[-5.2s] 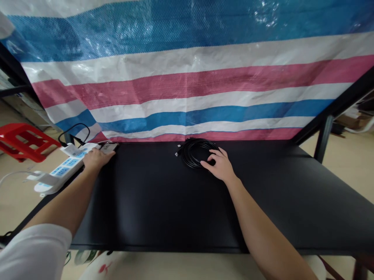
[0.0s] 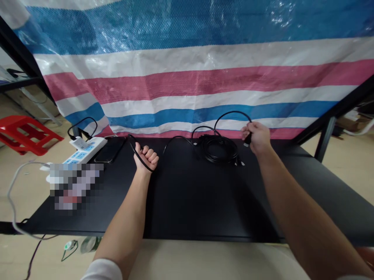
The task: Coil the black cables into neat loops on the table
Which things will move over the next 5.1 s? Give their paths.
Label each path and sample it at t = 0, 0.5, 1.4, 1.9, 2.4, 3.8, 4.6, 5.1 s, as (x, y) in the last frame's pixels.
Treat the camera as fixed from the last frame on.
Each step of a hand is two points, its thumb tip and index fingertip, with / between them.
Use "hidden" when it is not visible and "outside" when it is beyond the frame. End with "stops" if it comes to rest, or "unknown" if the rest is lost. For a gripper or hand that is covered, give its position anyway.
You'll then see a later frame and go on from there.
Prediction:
black cable: (181, 138) (189, 141) (196, 133) (200, 139) (220, 128) (202, 137) (197, 146) (185, 153)
left hand: (136, 142)/(141, 156) (125, 145)/(134, 158) (139, 134)/(145, 149) (148, 139)/(153, 153) (149, 141)/(154, 154) (176, 144)/(182, 160) (178, 147)/(180, 153) (171, 141)/(171, 149)
right hand: (244, 122)/(247, 128) (234, 144)/(259, 143) (242, 135)/(233, 147) (192, 156)/(220, 140) (238, 133)/(240, 142) (214, 138)/(211, 149) (217, 138)/(210, 154) (191, 150)/(192, 154)

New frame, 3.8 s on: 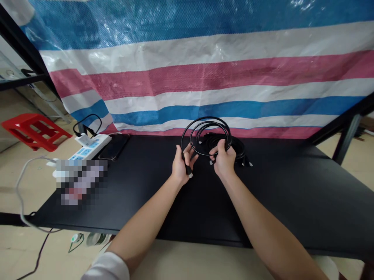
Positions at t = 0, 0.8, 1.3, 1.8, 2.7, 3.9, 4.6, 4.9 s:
black cable: (207, 135) (201, 145) (188, 151) (178, 150) (175, 148) (171, 146) stops
left hand: (180, 142)/(186, 159) (182, 146)/(183, 151) (175, 139)/(174, 147) unknown
right hand: (221, 136)/(217, 148) (224, 137)/(215, 153) (195, 149)/(197, 153) (187, 153)/(188, 146) (187, 145)/(187, 140) (201, 146)/(199, 148) (247, 146)/(248, 148) (242, 146)/(242, 148)

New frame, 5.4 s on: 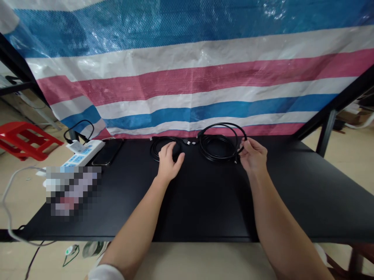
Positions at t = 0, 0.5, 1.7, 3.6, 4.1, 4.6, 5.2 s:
black cable: (221, 140) (211, 140) (186, 149) (205, 145) (206, 142) (201, 144) (200, 141)
left hand: (181, 154)/(177, 144) (189, 156)/(192, 150) (114, 148)/(121, 155) unknown
right hand: (241, 140)/(240, 140) (227, 147)/(229, 146) (242, 140)/(241, 144) (245, 134)/(265, 141) (279, 128)/(265, 144) (238, 133)/(236, 149) (236, 135)/(231, 150)

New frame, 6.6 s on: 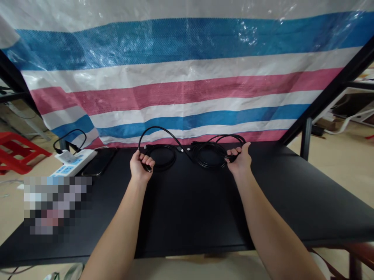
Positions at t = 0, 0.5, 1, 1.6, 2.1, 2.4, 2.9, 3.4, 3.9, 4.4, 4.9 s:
black cable: (193, 152) (181, 150) (204, 136) (207, 139) (197, 144) (189, 149) (185, 153) (185, 161) (185, 169) (196, 186) (190, 184)
left hand: (139, 151)/(138, 160) (145, 156)/(149, 163) (149, 148)/(150, 157) (166, 153)/(165, 158) (180, 162)/(178, 158) (191, 172)/(186, 165) (192, 176)/(191, 169) (192, 165)/(188, 172) (172, 154)/(180, 159) (190, 173)/(186, 159) (181, 171)/(185, 161)
right hand: (250, 135)/(238, 150) (175, 182)/(192, 167) (210, 145)/(219, 152) (225, 137)/(223, 152) (194, 153)/(206, 161) (191, 166)/(199, 167) (189, 168)/(190, 166) (191, 175)/(190, 171) (183, 166)/(188, 168) (193, 176)/(199, 176) (185, 172)/(192, 175)

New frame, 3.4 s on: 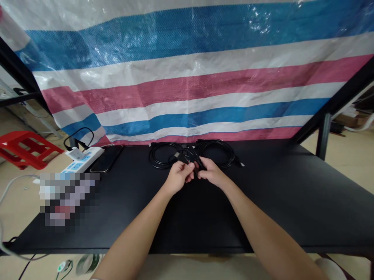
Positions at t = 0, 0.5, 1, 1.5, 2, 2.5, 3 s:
black cable: (189, 159) (190, 167) (201, 185) (194, 182) (189, 171) (193, 170) (181, 168)
left hand: (197, 163)/(193, 171) (176, 152)/(185, 157) (195, 172)/(191, 157) (186, 170)/(189, 159) (180, 163)/(178, 157) (187, 164)/(184, 155) (179, 159)/(173, 157)
right hand: (196, 174)/(195, 170) (188, 164)/(193, 166) (198, 174)/(205, 175) (190, 171)/(197, 173) (195, 163)/(199, 162) (197, 176)/(201, 172) (188, 165)/(189, 164)

